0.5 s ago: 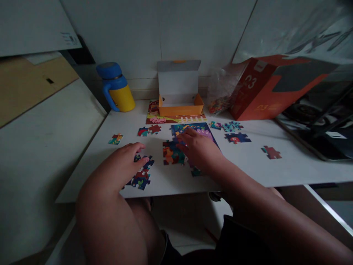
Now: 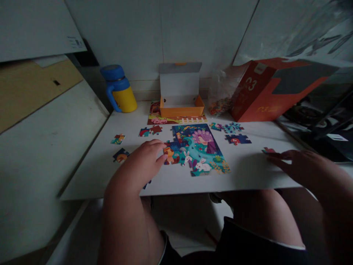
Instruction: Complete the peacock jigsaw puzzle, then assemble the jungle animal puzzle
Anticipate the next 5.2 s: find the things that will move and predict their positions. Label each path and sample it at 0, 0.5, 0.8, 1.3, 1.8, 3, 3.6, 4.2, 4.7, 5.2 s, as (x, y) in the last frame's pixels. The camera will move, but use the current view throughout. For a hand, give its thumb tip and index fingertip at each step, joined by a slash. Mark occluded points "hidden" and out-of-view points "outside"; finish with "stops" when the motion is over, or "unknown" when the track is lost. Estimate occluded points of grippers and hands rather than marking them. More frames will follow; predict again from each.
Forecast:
reddish-brown puzzle piece: (267, 147) (262, 143) (184, 144) (159, 141) (158, 145) (158, 147) stops
left hand: (166, 154)/(168, 148) (148, 148)/(149, 143) (171, 149)/(171, 144) (156, 139)/(159, 137) (154, 142)/(159, 142) (161, 146)/(159, 146) (144, 163)/(143, 155) (149, 168)/(150, 157) (146, 183)/(136, 177) (146, 184)/(140, 177)

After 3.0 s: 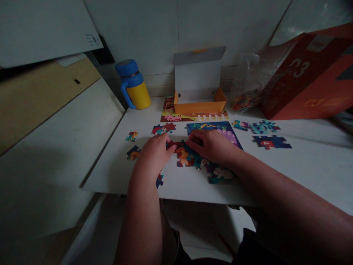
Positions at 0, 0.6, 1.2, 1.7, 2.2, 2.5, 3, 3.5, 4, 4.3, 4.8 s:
brown and green patterned puzzle piece: (160, 180) (160, 180) (160, 180) (154, 179) (157, 177) (158, 175) (161, 175) (160, 174) (163, 154) (168, 135) (172, 137)
left hand: (174, 145)/(171, 145) (155, 163)/(155, 154) (161, 168)/(162, 156) (157, 184)/(147, 176) (157, 184)/(151, 176) (160, 184)/(156, 172) (160, 184)/(156, 169) (162, 184)/(154, 170) (162, 153)/(170, 150) (167, 131)/(174, 125) (170, 131)/(176, 131)

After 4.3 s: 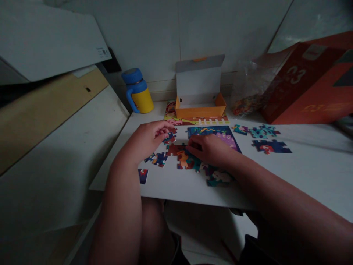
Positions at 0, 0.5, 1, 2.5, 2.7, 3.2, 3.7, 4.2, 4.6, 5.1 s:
dark blue puzzle piece with tan patch: (159, 159) (159, 159) (159, 159) (158, 160) (159, 160) (180, 140) (180, 137) (180, 138) (183, 139) (183, 139)
left hand: (168, 134)/(176, 129) (171, 134)/(177, 135) (172, 133)/(177, 134) (160, 168)/(160, 158) (159, 166)/(157, 157) (172, 140)/(177, 136) (169, 142)/(171, 139) (175, 139)/(178, 138) (167, 137)/(170, 137) (170, 143)/(174, 146)
right hand: (189, 148)/(191, 149) (189, 149)/(191, 150) (189, 149)/(191, 149) (188, 149)/(190, 150) (188, 148)/(190, 149) (185, 143)/(185, 141) (187, 137)/(189, 136) (184, 138)/(186, 142) (188, 139)/(185, 134) (186, 141)/(182, 135)

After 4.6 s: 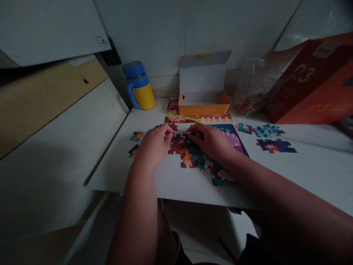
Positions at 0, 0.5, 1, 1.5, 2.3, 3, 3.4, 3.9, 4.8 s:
purple puzzle piece with red spot: (145, 177) (145, 177) (145, 177) (145, 177) (145, 177) (143, 176) (142, 176) (143, 174) (155, 171)
left hand: (170, 135)/(173, 134) (172, 140)/(177, 144) (164, 143)/(170, 142) (135, 158)/(139, 154) (151, 157)/(153, 152) (174, 149)/(177, 148) (141, 168)/(138, 158) (145, 181)/(140, 175) (147, 172)/(162, 163)
right hand: (192, 137)/(188, 132) (189, 139)/(185, 132) (188, 140)/(183, 136) (201, 133)/(192, 134) (200, 134)/(193, 135) (200, 137)/(193, 138) (199, 140)/(190, 138) (198, 140)/(191, 139) (198, 140)/(192, 140)

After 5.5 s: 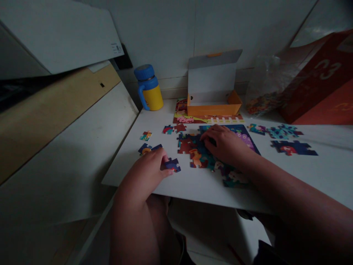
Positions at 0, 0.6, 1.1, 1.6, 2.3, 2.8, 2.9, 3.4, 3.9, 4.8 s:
purple puzzle piece with red spot: (172, 165) (171, 140) (174, 141) (176, 138) stops
navy puzzle piece with green leaves: (158, 149) (158, 149) (158, 149) (158, 149) (158, 149) (158, 149) (158, 149) (158, 149) (156, 154) (186, 143)
left hand: (171, 170)/(168, 164) (164, 137)/(166, 134) (171, 144)/(174, 145) (174, 142)/(178, 141) (176, 145)/(178, 139) (176, 145)/(181, 143) (172, 144)/(177, 141) (138, 159)/(140, 153) (157, 158)/(155, 153) (183, 142)/(184, 133)
right hand: (207, 140)/(201, 141) (207, 141)/(201, 141) (206, 141)/(201, 141) (206, 141)/(200, 141) (198, 145)/(194, 134) (198, 148)/(193, 136) (198, 148)/(194, 137) (202, 141)/(201, 139) (203, 142)/(202, 140) (193, 141)/(189, 138)

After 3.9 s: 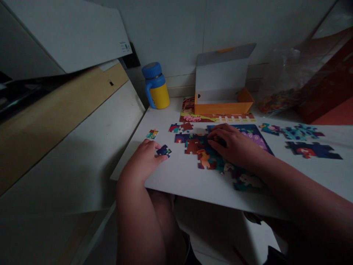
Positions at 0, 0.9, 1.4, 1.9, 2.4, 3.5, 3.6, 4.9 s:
navy puzzle piece with green leaves: (164, 152) (195, 141) (197, 120) (200, 123) (191, 126) stops
teal and red puzzle piece: (175, 128) (175, 128) (175, 128) (175, 128) (175, 128) (167, 127) (167, 127) hidden
left hand: (163, 156)/(161, 150) (190, 140)/(191, 131) (182, 140)/(184, 140) (182, 141)/(185, 142) (182, 142)/(185, 143) (180, 141)/(177, 134) (180, 141)/(177, 134) (177, 132)/(173, 124)
right hand: (211, 141)/(209, 139) (201, 139)/(196, 136) (200, 121)/(199, 117) (205, 121)/(202, 119) (197, 125)/(193, 123) (198, 124)/(195, 122) (197, 125)/(194, 123) (192, 131)/(191, 126)

